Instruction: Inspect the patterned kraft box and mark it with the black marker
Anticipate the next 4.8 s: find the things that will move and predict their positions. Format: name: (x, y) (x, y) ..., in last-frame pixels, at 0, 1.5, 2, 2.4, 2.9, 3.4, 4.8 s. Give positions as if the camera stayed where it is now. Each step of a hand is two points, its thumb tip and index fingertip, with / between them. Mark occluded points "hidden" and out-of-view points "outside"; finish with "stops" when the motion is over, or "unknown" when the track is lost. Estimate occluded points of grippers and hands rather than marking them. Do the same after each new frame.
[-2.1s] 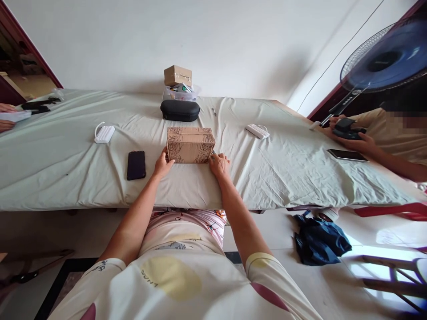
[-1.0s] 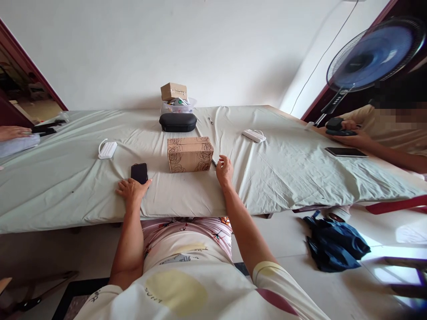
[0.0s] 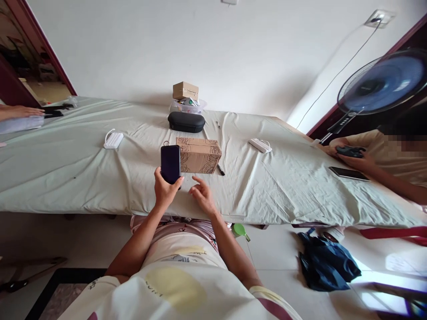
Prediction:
black smartphone: (170, 165) (161, 166) (140, 168) (142, 170) (139, 173) stops
left hand: (180, 177)/(161, 167) (169, 175)/(156, 169) (148, 174)/(132, 170) (154, 169)/(140, 160) (183, 156)/(178, 150) (180, 167)/(176, 162) (188, 168)/(191, 159)
right hand: (192, 187)/(191, 178) (171, 191)/(167, 184) (227, 152)/(225, 149) (216, 156)/(216, 149) (214, 163)/(217, 154) (208, 171)/(211, 164) (208, 168)/(206, 159)

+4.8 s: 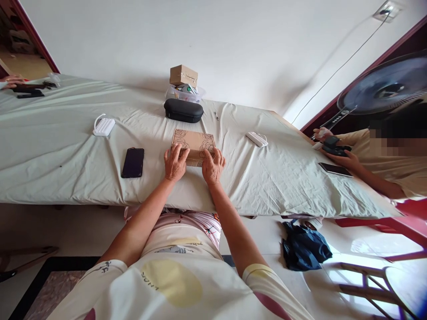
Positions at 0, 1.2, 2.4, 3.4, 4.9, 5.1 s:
left hand: (185, 159)/(189, 150) (175, 156)/(171, 143) (182, 163)/(166, 146) (177, 153)/(172, 146) (176, 163)/(167, 151) (178, 158)/(167, 148)

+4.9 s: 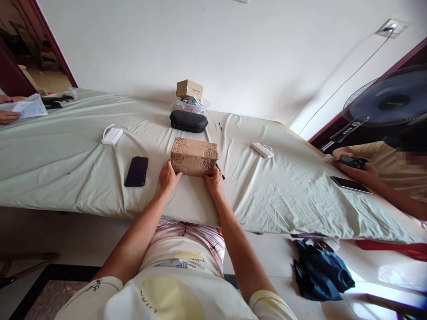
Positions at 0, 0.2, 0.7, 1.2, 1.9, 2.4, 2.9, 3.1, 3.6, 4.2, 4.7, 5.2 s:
left hand: (179, 173)/(170, 161) (180, 168)/(170, 157) (179, 163)/(174, 155) (181, 167)/(181, 158) (186, 172)/(193, 161) (178, 169)/(176, 155) (179, 171)/(170, 153) (181, 170)/(166, 154) (190, 173)/(169, 155) (183, 166)/(168, 155) (180, 166)/(173, 158) (177, 169)/(174, 164)
right hand: (206, 176)/(211, 166) (209, 171)/(214, 164) (212, 169)/(215, 162) (209, 169)/(213, 163) (211, 170)/(209, 163) (211, 169)/(214, 165) (205, 175)/(211, 166) (202, 173)/(214, 164) (201, 172)/(218, 161) (215, 170)/(217, 164) (221, 169)/(223, 166) (207, 174)/(214, 163)

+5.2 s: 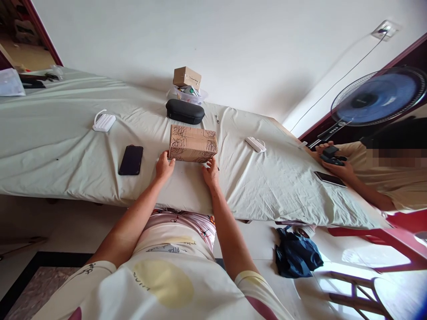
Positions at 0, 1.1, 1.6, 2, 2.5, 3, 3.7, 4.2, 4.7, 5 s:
patterned kraft cardboard box: (193, 144) (189, 146) (187, 148) (187, 147) (186, 145) (181, 141) (193, 142) (194, 141) (197, 141) (206, 146)
left hand: (172, 159)/(170, 154) (180, 161)/(163, 143) (176, 160)/(163, 142) (170, 157)/(160, 143) (171, 152)/(155, 141) (178, 158)/(167, 143) (182, 167)/(172, 147) (180, 163)/(173, 144) (179, 159)/(175, 144) (182, 162)/(185, 148)
right hand: (202, 165)/(209, 155) (200, 164)/(208, 154) (199, 163)/(210, 152) (206, 161)/(212, 152) (209, 160)/(210, 154) (198, 162)/(199, 162) (190, 165)/(202, 156) (193, 167)/(198, 157) (196, 163)/(201, 157) (225, 160)/(234, 151)

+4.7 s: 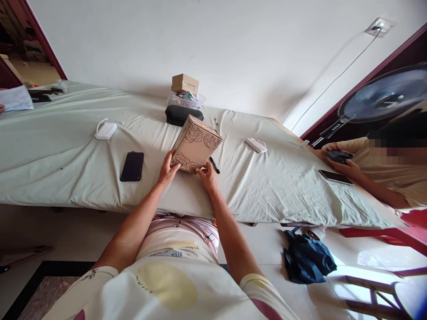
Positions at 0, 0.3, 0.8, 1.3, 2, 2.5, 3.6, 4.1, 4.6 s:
patterned kraft cardboard box: (196, 145) (206, 149) (193, 153) (196, 154) (195, 154) (197, 152) (193, 153) stops
left hand: (179, 163)/(175, 149) (183, 166)/(185, 153) (177, 160)/(177, 147) (182, 160)/(181, 149) (179, 155)/(180, 146) (178, 155)/(180, 145) (177, 221)/(181, 216) unknown
right hand: (197, 167)/(202, 161) (225, 162)/(234, 154) (209, 162)/(209, 166) (216, 161)/(218, 154) (211, 163)/(212, 164) (205, 165)/(211, 166) (215, 167)/(216, 163) (218, 166)/(220, 161) (217, 163)/(221, 156)

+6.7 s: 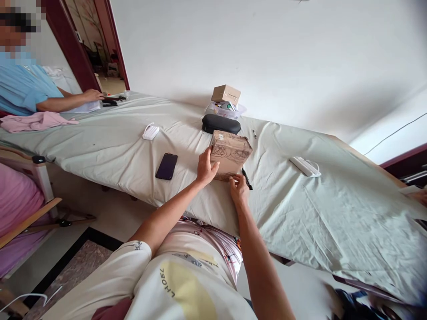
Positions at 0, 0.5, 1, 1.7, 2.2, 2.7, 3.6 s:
patterned kraft cardboard box: (229, 156) (227, 158) (227, 159) (223, 159) (228, 165) stops
left hand: (216, 162)/(211, 146) (208, 175)/(207, 162) (209, 176)/(209, 162) (207, 170)/(201, 160) (205, 172)/(204, 162) (201, 171)/(203, 167) (200, 170)/(201, 168)
right hand: (230, 177)/(233, 176) (231, 176)/(232, 182) (245, 160)/(247, 153) (237, 177)/(240, 176) (239, 184)/(238, 183) (245, 188)/(244, 183) (235, 180)/(239, 182)

